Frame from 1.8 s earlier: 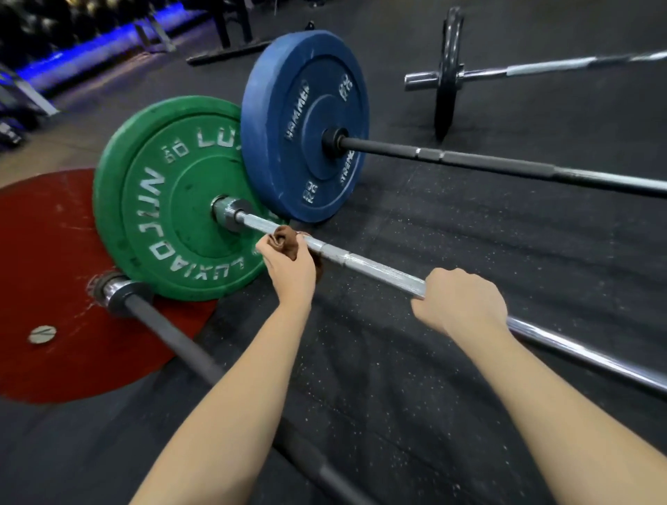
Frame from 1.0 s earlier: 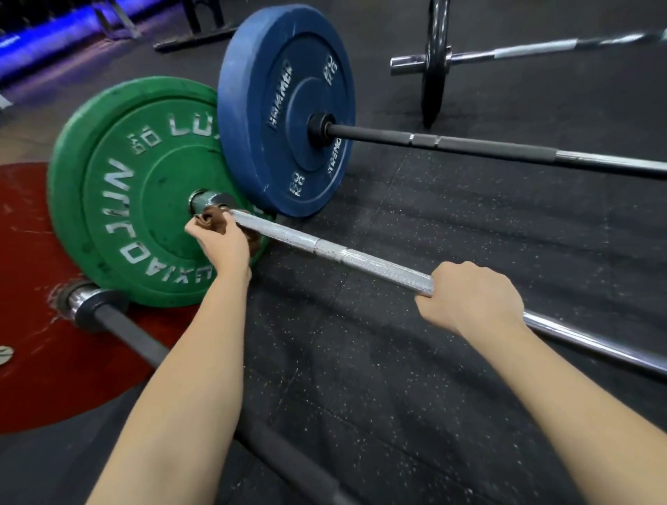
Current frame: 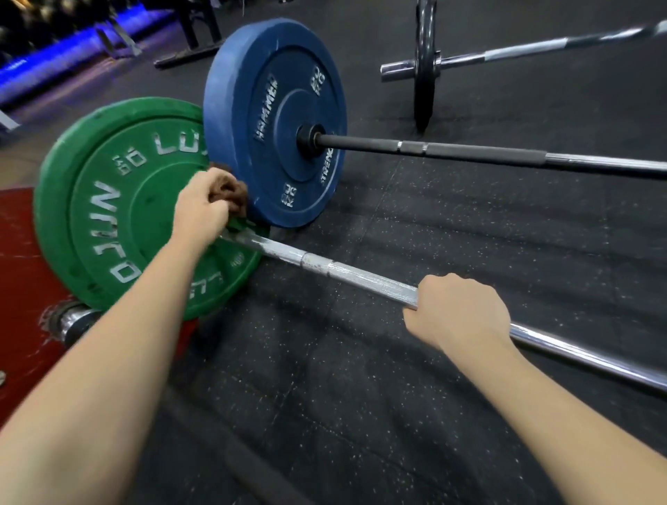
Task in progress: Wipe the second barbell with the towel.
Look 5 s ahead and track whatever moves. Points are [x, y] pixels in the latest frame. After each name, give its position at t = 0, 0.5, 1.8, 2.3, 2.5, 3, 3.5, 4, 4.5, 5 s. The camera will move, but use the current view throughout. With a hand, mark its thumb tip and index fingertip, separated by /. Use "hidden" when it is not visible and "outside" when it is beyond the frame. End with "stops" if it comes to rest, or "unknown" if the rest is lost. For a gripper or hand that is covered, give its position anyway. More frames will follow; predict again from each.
brown towel: [229, 194] [261, 224] [263, 222] [277, 226] [269, 225] [319, 248] [320, 242] [347, 253] [317, 246] [343, 248]
left hand: [229, 214]/[238, 192] [266, 207]/[258, 222] [258, 202]/[259, 214] [277, 206]/[269, 206] [287, 202]/[264, 220] [334, 229]/[325, 232] [317, 221]/[314, 227] [351, 232]/[346, 241] [313, 226]/[309, 237] [342, 231]/[330, 240]
right hand: [415, 302]/[432, 309] [408, 303]/[428, 307] [421, 301]/[435, 310] [420, 301]/[436, 310] [419, 302]/[435, 310] [415, 302]/[432, 310] [417, 302]/[434, 312] [414, 303]/[430, 308] [426, 301]/[433, 305] [438, 318]/[455, 308]

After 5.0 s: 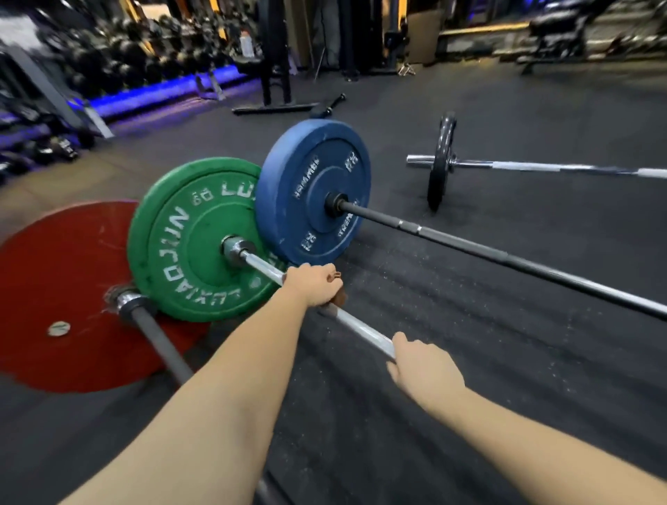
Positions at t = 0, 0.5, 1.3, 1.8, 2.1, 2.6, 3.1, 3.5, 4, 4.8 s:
brown towel: [335, 292] [344, 297] [354, 301] [359, 305] [371, 316] [363, 312] [418, 342] [390, 329] [416, 340] [428, 347]
left hand: [337, 278]/[327, 283] [343, 286]/[336, 290] [366, 283]/[346, 293] [367, 287]/[348, 296] [375, 292]/[361, 304] [374, 289]/[355, 300] [425, 318]/[407, 327] [394, 297]/[381, 313] [420, 314]/[402, 324] [426, 324]/[417, 332]
right hand: [388, 358]/[402, 353] [391, 356]/[403, 351] [424, 379]/[431, 378] stops

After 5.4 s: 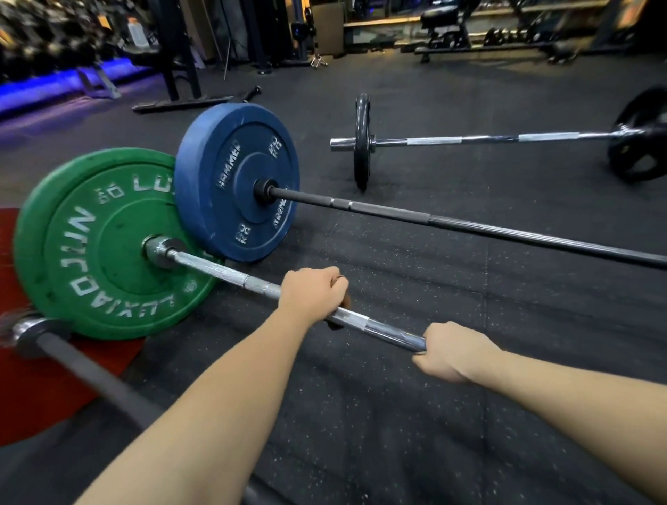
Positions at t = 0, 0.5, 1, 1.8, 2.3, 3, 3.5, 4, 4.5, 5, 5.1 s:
brown towel: [342, 304] [382, 313] [382, 314] [434, 344] [392, 320] [432, 336] [549, 369] [485, 364] [574, 377] [571, 409] [583, 410]
left hand: [337, 277]/[331, 291] [379, 290]/[371, 299] [383, 302]/[368, 308] [446, 315]/[437, 327] [395, 295]/[380, 310] [443, 310]/[425, 317] [571, 360]/[526, 357] [507, 330]/[480, 338] [586, 360]/[554, 364] [601, 362]/[577, 377] [616, 365]/[588, 378]
right hand: [420, 351]/[433, 353] [426, 356]/[442, 344] [536, 421]/[539, 381] [571, 404]/[579, 406] [571, 405]/[582, 409] [575, 433]/[595, 406] outside outside outside outside outside

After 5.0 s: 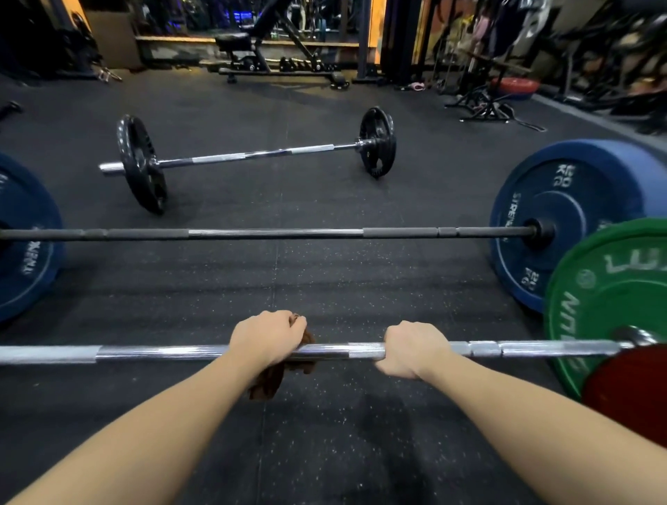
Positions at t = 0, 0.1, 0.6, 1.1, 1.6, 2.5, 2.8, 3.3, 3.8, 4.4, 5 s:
brown towel: [285, 359] [291, 356] [294, 344] [344, 316] [293, 342] [369, 338] [451, 332] [405, 328] [405, 323] [470, 331] [422, 337]
left hand: [296, 316]/[290, 334] [303, 315]/[296, 331] [309, 311]/[294, 319] [360, 326]/[350, 326] [294, 316]/[292, 315] [368, 325]/[368, 315] [462, 336]/[437, 324] [387, 311]/[382, 312] [408, 284]/[403, 275] [369, 325]/[348, 348] [365, 327]/[348, 345]
right hand: [381, 357]/[398, 356] [383, 356]/[398, 355] [384, 356]/[396, 354] [380, 354]/[396, 352] [412, 362]/[437, 352] [483, 357]/[494, 346] [482, 354]/[488, 350] [473, 362]/[470, 336] [405, 340]/[411, 314] [482, 321]/[472, 324] [413, 327]/[411, 295]

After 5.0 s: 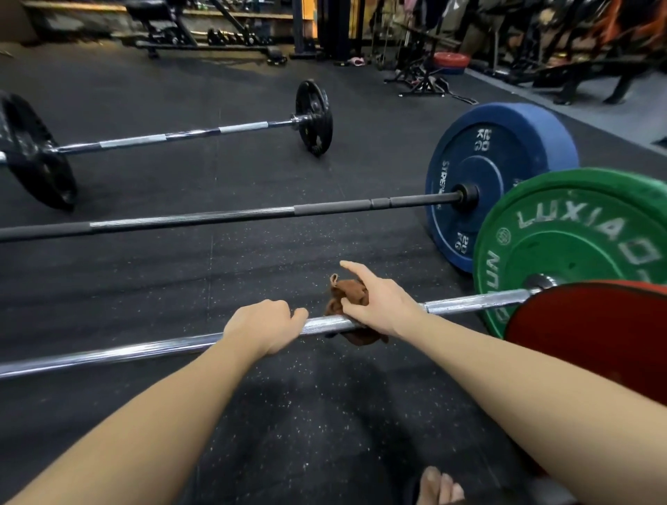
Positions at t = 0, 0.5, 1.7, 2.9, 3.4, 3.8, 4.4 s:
brown towel: [352, 309] [410, 298] [408, 288] [429, 282] [474, 278] [437, 289] [483, 277]
left hand: [295, 307]/[280, 329] [299, 312]/[279, 338] [302, 312]/[280, 336] [346, 302]/[335, 321] [344, 302]/[337, 320] [350, 307]/[338, 334] [349, 308]/[336, 335]
right hand: [342, 301]/[339, 268] [399, 290]/[411, 292] [404, 294]/[407, 279] [420, 292]/[426, 279] [476, 285]/[479, 270] [436, 292]/[439, 282] [494, 280]/[498, 265]

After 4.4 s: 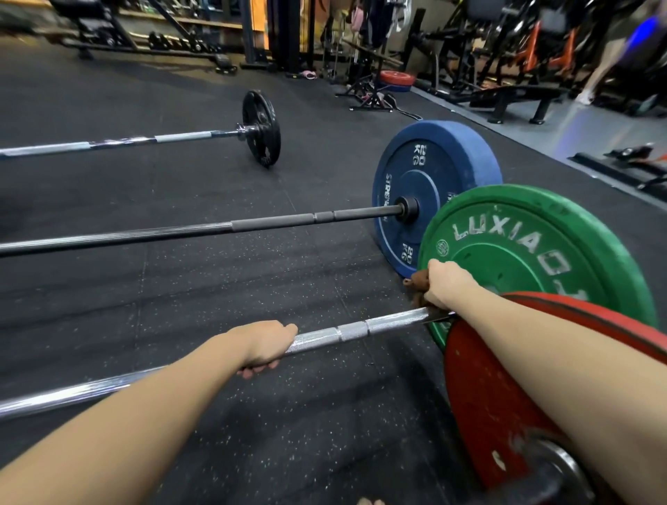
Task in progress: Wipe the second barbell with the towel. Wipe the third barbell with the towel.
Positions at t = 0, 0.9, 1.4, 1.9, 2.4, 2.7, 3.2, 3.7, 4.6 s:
brown towel: [422, 288] [369, 289] [361, 299] [367, 299] [366, 302] [365, 282] [375, 287] [412, 223] [403, 227]
dark barbell with blue plates: [123, 237] [123, 237] [123, 237] [123, 239] [125, 246] [125, 254] [123, 260] [131, 262] [124, 262]
left hand: [286, 330]/[272, 362] [291, 326]/[274, 347] [236, 243]/[228, 219] [234, 237]/[207, 219] [229, 251]/[205, 239] [226, 257]/[206, 246] [219, 261]/[207, 255] stops
right hand: [432, 291]/[435, 276] [366, 281]/[378, 273] [359, 291]/[369, 284] [364, 292]/[373, 286] [362, 299]/[373, 294] [367, 275]/[373, 268] [376, 281]/[381, 273] [424, 221]/[427, 207] [412, 225]/[410, 212]

